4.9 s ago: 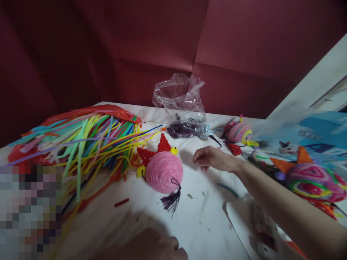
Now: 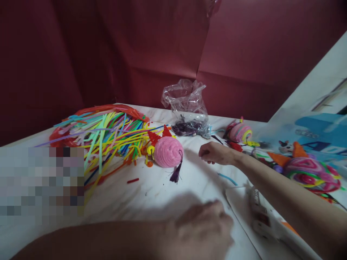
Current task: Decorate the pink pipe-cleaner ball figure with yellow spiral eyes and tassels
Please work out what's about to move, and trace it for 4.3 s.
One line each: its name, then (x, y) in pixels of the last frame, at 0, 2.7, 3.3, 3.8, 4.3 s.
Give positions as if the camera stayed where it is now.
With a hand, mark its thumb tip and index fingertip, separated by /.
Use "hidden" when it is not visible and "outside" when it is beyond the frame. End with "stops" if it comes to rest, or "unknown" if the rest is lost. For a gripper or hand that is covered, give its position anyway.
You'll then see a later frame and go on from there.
pink pipe-cleaner ball figure with red horns and yellow eyes: (168, 152) (194, 117) (207, 130) (219, 128) (226, 115)
left hand: (226, 246)/(222, 235) (204, 127)/(181, 110) (179, 107)/(201, 116) (181, 106)/(185, 117) (241, 129)/(219, 118)
right hand: (197, 158)/(199, 159) (225, 132)/(220, 128) (262, 130)/(244, 104) (249, 130)/(235, 100) (229, 128)/(259, 94)

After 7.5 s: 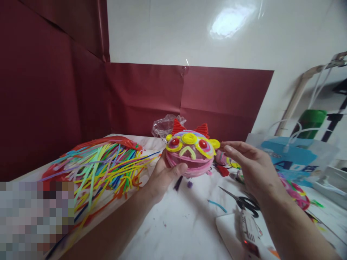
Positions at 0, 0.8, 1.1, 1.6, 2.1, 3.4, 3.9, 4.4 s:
pink pipe-cleaner ball figure with red horns and yellow eyes: (189, 153) (194, 156) (196, 158) (184, 145) (181, 146) (180, 147) (180, 146) (176, 145)
striped pipe-cleaner ball figure with pink horns and green nose: (224, 158) (224, 158) (224, 158) (224, 158) (224, 158) (213, 151) (224, 126) hidden
left hand: (189, 163)/(185, 143) (196, 182)/(178, 141) (197, 184)/(179, 141) (186, 166)/(172, 135) (185, 163)/(171, 136) (183, 163)/(173, 139) (184, 162)/(172, 137) (180, 162)/(167, 137)
right hand: (223, 146)/(221, 146) (229, 147)/(214, 144) (231, 158)/(220, 134) (258, 139)/(252, 138) (223, 144)/(223, 143) (221, 143)/(221, 144) (239, 111)/(237, 114) unknown

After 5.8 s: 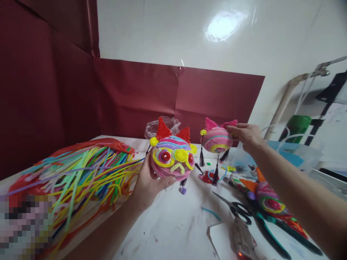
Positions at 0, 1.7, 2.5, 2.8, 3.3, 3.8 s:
pink pipe-cleaner ball figure with red horns and yellow eyes: (172, 159) (176, 162) (184, 172) (180, 172) (178, 171) (175, 163)
striped pipe-cleaner ball figure with pink horns and green nose: (217, 139) (233, 153) (223, 159) (214, 162) (213, 163) (214, 155)
left hand: (177, 179)/(163, 149) (180, 180)/(169, 154) (186, 191)/(174, 159) (184, 189)/(171, 162) (184, 190)/(163, 158) (182, 181)/(160, 150)
right hand: (226, 124)/(225, 125) (224, 116)/(218, 127) (217, 123)/(209, 133) (205, 133)/(205, 137) (206, 133)/(212, 140) (224, 118)/(215, 128)

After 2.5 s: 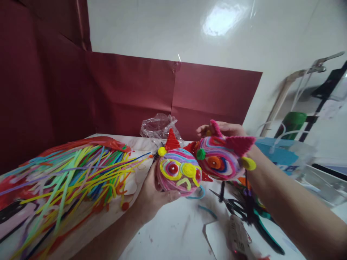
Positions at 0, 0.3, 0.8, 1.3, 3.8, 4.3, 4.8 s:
pink pipe-cleaner ball figure with red horns and yellow eyes: (178, 172) (175, 172) (173, 170) (170, 163) (192, 145) (203, 164) (225, 176)
striped pipe-cleaner ball figure with pink horns and green nose: (219, 157) (210, 160) (209, 161) (210, 154) hidden hidden hidden
left hand: (181, 192)/(169, 158) (179, 189)/(166, 161) (179, 190)/(158, 157) (176, 181)/(153, 149) (170, 210)/(171, 184) (167, 177)/(172, 146) (169, 177)/(171, 171)
right hand: (213, 120)/(205, 130) (201, 131)/(201, 134) (202, 130)/(208, 138) (220, 114)/(211, 125) (212, 139)/(185, 136) (236, 158)/(212, 157) (273, 159)/(244, 164)

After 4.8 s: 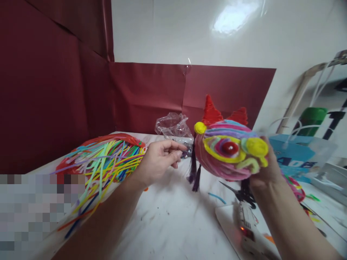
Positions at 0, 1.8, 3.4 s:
pink pipe-cleaner ball figure with red horns and yellow eyes: (228, 150) (187, 150) (173, 132)
left hand: (185, 152)/(186, 150) (186, 156)/(183, 136) (158, 127)/(168, 123)
right hand: (261, 134)/(242, 141) (212, 146)/(197, 142) (203, 164)/(207, 167)

